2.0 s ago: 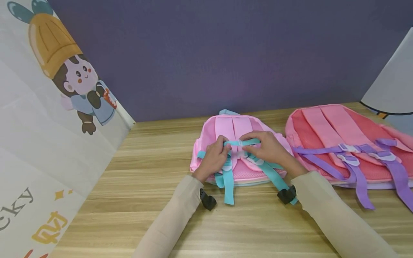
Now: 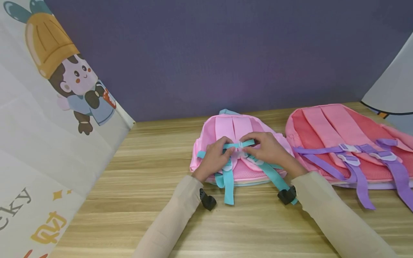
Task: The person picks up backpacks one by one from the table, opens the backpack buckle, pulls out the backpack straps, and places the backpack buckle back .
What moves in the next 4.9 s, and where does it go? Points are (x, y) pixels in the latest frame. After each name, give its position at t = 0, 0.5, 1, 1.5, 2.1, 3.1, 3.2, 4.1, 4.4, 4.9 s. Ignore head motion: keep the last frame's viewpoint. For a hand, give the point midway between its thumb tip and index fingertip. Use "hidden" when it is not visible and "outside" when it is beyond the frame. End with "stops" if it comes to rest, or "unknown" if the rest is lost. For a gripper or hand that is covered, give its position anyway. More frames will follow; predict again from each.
right hand: (244, 146) (245, 146) (246, 145) (248, 144) (249, 144) (265, 141) (267, 141) (282, 148) (282, 148) (283, 145)

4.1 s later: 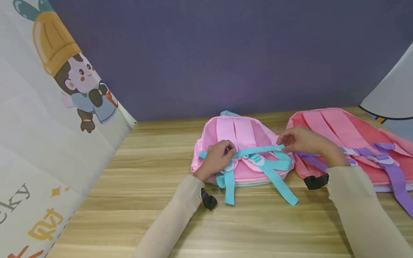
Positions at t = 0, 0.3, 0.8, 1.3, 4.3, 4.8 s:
light pink backpack with teal straps: (242, 151) (242, 151) (242, 151) (242, 150) (220, 148) (209, 148)
coral backpack with purple straps: (347, 150) (347, 150) (347, 150) (347, 150) (322, 145) (307, 144)
left hand: (237, 151) (237, 151) (237, 151) (247, 147) (287, 172) (273, 168)
right hand: (283, 149) (283, 150) (284, 147) (296, 139) unknown

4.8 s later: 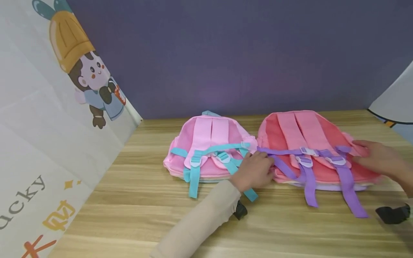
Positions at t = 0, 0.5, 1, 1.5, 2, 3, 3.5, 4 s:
light pink backpack with teal straps: (211, 149) (213, 149) (216, 149) (217, 150) (220, 150) (204, 151) stops
coral backpack with purple straps: (311, 149) (312, 149) (314, 149) (315, 149) (317, 149) (302, 151) stops
left hand: (276, 172) (274, 174) (275, 174) (277, 172) (276, 172) (258, 171) (272, 152) (289, 150)

